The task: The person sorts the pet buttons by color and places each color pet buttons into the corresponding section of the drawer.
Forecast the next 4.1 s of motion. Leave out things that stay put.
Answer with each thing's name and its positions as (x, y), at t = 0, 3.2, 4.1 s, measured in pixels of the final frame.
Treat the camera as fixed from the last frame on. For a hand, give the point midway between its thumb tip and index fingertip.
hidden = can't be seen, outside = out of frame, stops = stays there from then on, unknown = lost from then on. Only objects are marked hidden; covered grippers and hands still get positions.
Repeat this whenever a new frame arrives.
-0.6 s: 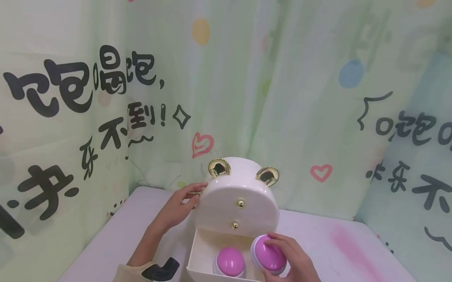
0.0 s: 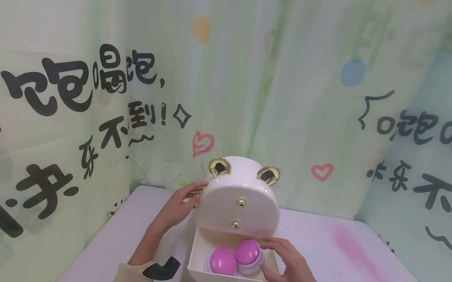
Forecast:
cream plastic drawer: (232, 260) hidden (233, 243)

